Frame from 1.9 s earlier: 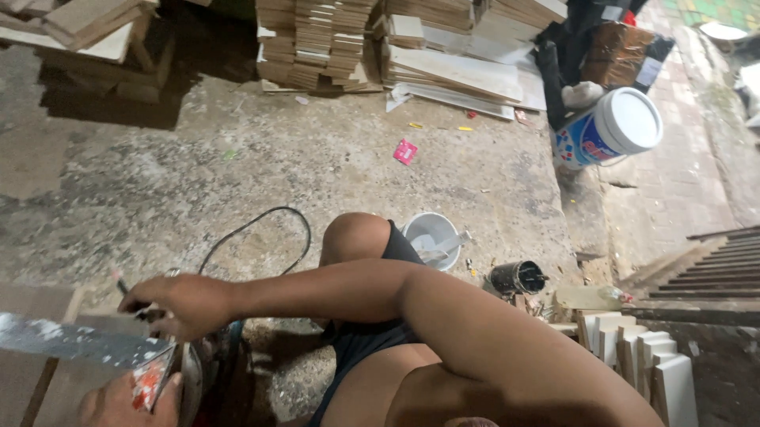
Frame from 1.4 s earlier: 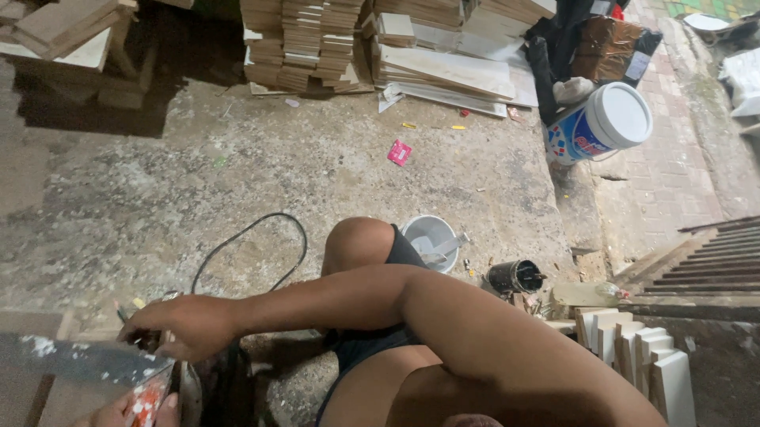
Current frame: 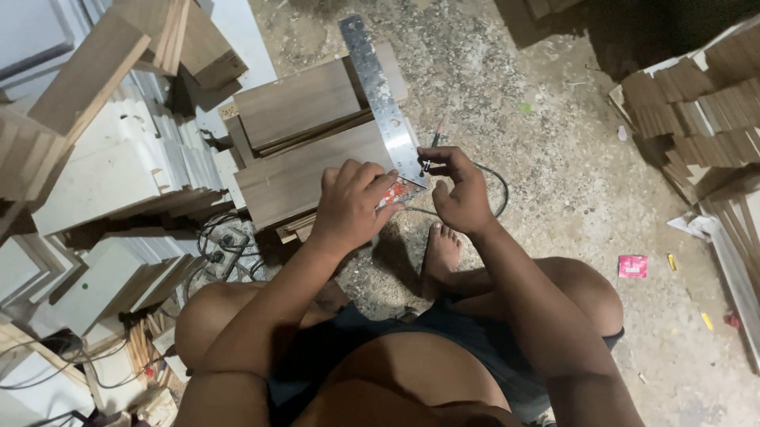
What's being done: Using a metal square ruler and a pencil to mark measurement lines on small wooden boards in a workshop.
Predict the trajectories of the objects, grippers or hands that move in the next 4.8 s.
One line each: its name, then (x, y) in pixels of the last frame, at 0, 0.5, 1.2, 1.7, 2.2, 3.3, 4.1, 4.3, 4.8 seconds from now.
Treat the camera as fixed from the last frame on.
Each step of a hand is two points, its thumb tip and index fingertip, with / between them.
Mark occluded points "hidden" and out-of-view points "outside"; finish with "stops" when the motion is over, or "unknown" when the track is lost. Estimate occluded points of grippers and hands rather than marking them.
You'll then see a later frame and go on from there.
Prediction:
dark pencil: (433, 145) (433, 142) (436, 137) (438, 138) (436, 135) (434, 131) (402, 155) (403, 157) (404, 161)
left hand: (398, 207)/(395, 177) (399, 205)/(398, 174) (392, 204)/(390, 182) (389, 205)/(390, 175) (390, 205)/(388, 179) (390, 205)/(387, 175) (393, 199)/(384, 183) stops
right hand: (441, 184)/(424, 152) (441, 180)/(427, 152) (422, 162)/(432, 145) (413, 162)/(437, 141) (414, 160)/(433, 143) (413, 153)/(433, 140) (404, 154)/(404, 150) (403, 156)/(406, 155) (403, 159)/(408, 160)

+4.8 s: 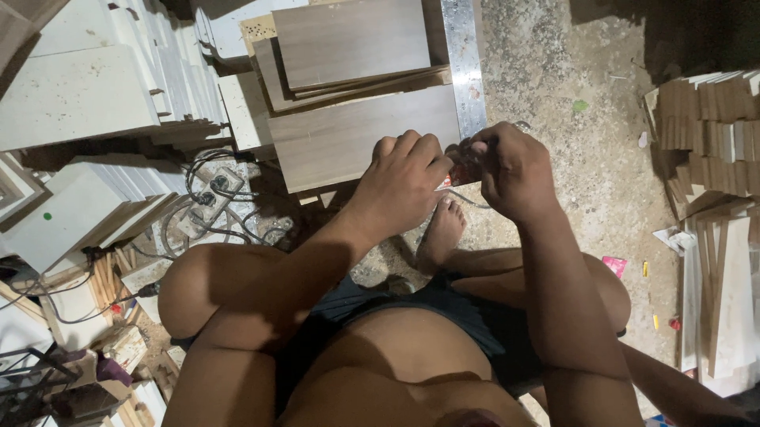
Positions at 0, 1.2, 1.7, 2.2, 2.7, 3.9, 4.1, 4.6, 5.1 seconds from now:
metal try square with red paint-spattered handle: (469, 98) (466, 76) (471, 100) (388, 135) (295, 144) (290, 138) (290, 139) (290, 138) (291, 132)
dark pencil: (473, 147) (464, 98) (541, 81) (464, 175) (371, 179) (373, 166) (371, 170) (373, 167) (361, 161)
left hand: (445, 189)/(438, 169) (434, 185)/(439, 169) (431, 187)/(449, 163) (434, 210)/(419, 169) (275, 185)/(273, 168) (305, 171)/(283, 167) stops
right hand: (473, 145)/(476, 146) (470, 103)/(464, 101) (553, 87)/(535, 74) (443, 233)/(455, 194) (373, 211)/(367, 201) (363, 209)/(366, 189) (359, 213)/(363, 193) (359, 213)/(367, 186) (362, 166)/(353, 159)

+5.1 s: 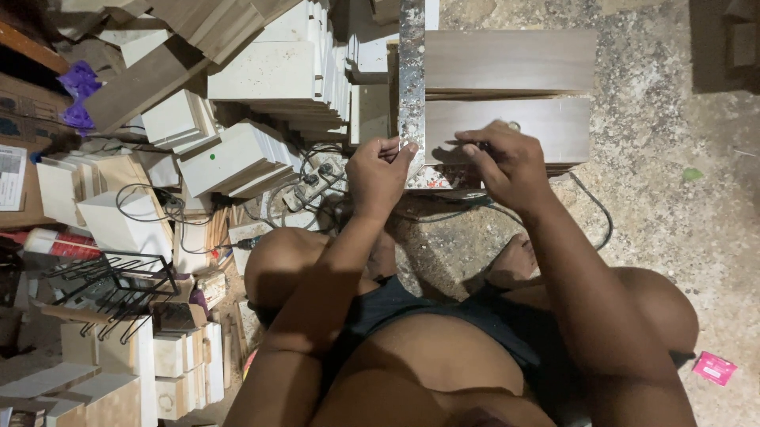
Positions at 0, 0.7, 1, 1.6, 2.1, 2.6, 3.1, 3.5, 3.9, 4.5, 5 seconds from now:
metal try square with red paint-spattered handle: (412, 116) (412, 117) (412, 117) (411, 115) (411, 115) (412, 115) (411, 113) (407, 119) (346, 73) stops
dark pencil: (467, 142) (442, 136) (437, 145) (448, 117) (437, 113) (438, 109) (515, 85) (506, 87) (547, 27) outside (489, 106)
bunch of small wood-grain boards: (501, 126) (501, 126) (501, 126) (501, 126) (501, 126) (501, 126) (492, 132) (483, 133) (516, 71) (497, 53) (507, 55)
left hand: (412, 148)/(397, 146) (413, 149)/(398, 147) (413, 148)/(397, 146) (412, 146)/(398, 145) (413, 149)/(398, 145) (414, 149)/(398, 145) (412, 146)/(391, 129) (410, 156)/(400, 150) (348, 112)/(329, 140) (343, 110)/(333, 137) (347, 109)/(349, 130)
right hand: (466, 146)/(460, 139) (445, 131)/(441, 134) (440, 135)/(437, 139) (455, 117)/(448, 114) (447, 119)/(437, 108) (446, 117)/(435, 104) (498, 186)/(504, 95) (493, 184)/(494, 93) (525, 123)/(538, 28) (509, 102)/(518, 4) (481, 195)/(482, 114)

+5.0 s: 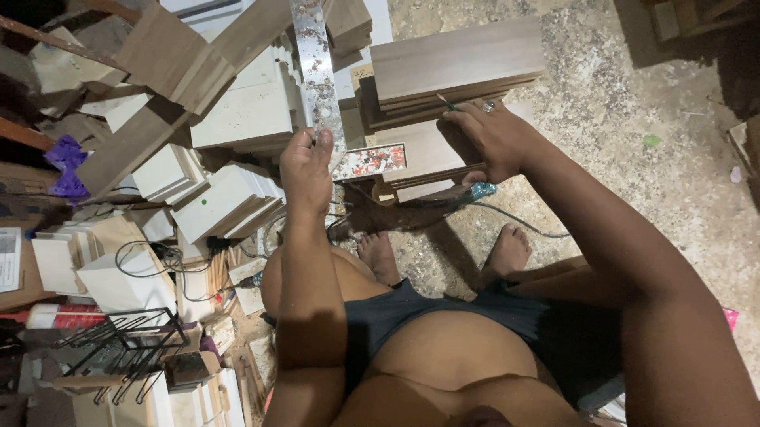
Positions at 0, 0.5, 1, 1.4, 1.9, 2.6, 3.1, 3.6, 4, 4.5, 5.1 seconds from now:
metal try square with red paint-spattered handle: (319, 95) (307, 87) (327, 76) (388, 60) (384, 52) (385, 41) stops
dark pencil: (451, 107) (459, 98) outside (449, 62) (455, 65) (458, 53) (459, 53) (447, 46) (414, 46) (414, 59) (411, 33)
bunch of small wood-grain boards: (445, 145) (455, 142) (455, 49) (473, 41) stops
left hand: (324, 129)/(328, 148) (310, 117)/(326, 134) (331, 116)/(343, 113) (382, 91)/(387, 102) (388, 87)/(372, 79) (389, 83)/(376, 69) (397, 83)/(380, 79) (394, 80)/(380, 76) stops
right hand: (461, 188)/(447, 114) (479, 176)/(453, 113) (477, 90)/(453, 15) (446, 154)/(441, 83) (445, 119)/(448, 87) (439, 109)/(449, 74) (436, 106)/(447, 72) (450, 47)/(443, 44) (416, 38)/(412, 42) (410, 54)/(407, 58) (421, 36)/(411, 30)

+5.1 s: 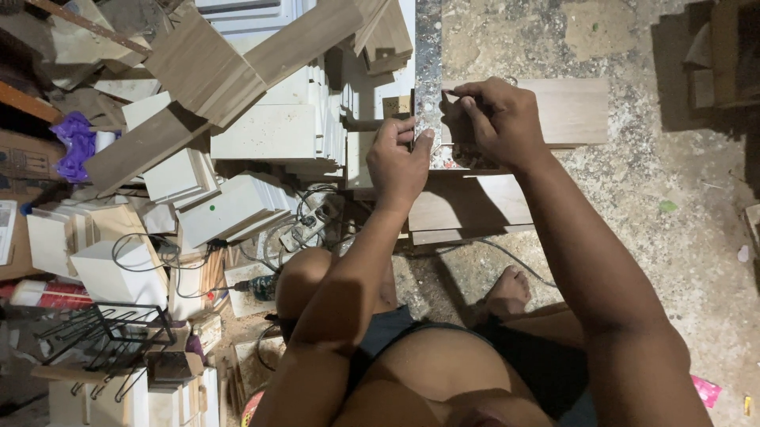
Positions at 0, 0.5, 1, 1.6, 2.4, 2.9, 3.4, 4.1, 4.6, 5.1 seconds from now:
metal try square with red paint-spattered handle: (429, 97) (429, 99) (595, 113) (592, 115) (604, 107) (604, 103) (601, 106) (606, 104) stops
dark pencil: (457, 94) (447, 124) (538, 129) (655, 137) (643, 130) (655, 127) (631, 131) (611, 131) (597, 138) (597, 113)
left hand: (428, 132)/(416, 125) (413, 130)/(415, 123) (548, 215)/(542, 167) (540, 182)/(544, 148) (541, 175)/(554, 147) (544, 175)/(554, 146) stops
right hand: (468, 99)/(458, 91) (441, 166)/(437, 142) (568, 189)/(615, 149) (595, 168)/(643, 139) (588, 170)/(634, 132) (651, 140)/(651, 125) (600, 141)/(627, 129) (623, 129)/(608, 126) (603, 135)/(600, 140) (603, 125)/(596, 117)

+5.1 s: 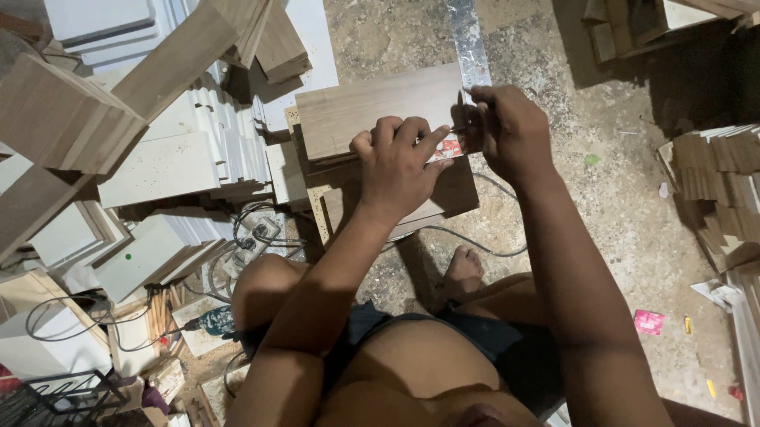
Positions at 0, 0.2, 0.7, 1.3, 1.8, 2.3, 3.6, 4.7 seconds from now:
metal try square with red paint-spattered handle: (476, 78) (475, 70) (469, 59) (471, 87) (225, 115) (172, 122) (428, 103) (493, 85)
dark pencil: (474, 94) (472, 83) (465, 71) (552, 167) hidden hidden hidden (523, 125)
bunch of small wood-grain boards: (406, 196) (406, 196) (406, 196) (406, 196) (392, 200) (390, 217) (398, 105) (398, 105)
left hand: (443, 160)/(444, 134) (443, 160)/(444, 134) (449, 162)/(443, 132) (436, 167)/(421, 135) (238, 178)/(209, 134) (191, 191)/(169, 148) (403, 190)/(387, 155) (459, 163)/(456, 130)
right hand: (481, 105)/(474, 98) (474, 96)/(468, 85) (472, 89)/(461, 66) (589, 168)/(564, 162) (408, 230)/(414, 184) (400, 215)/(404, 209) (520, 117)/(529, 122) (507, 124)/(510, 107)

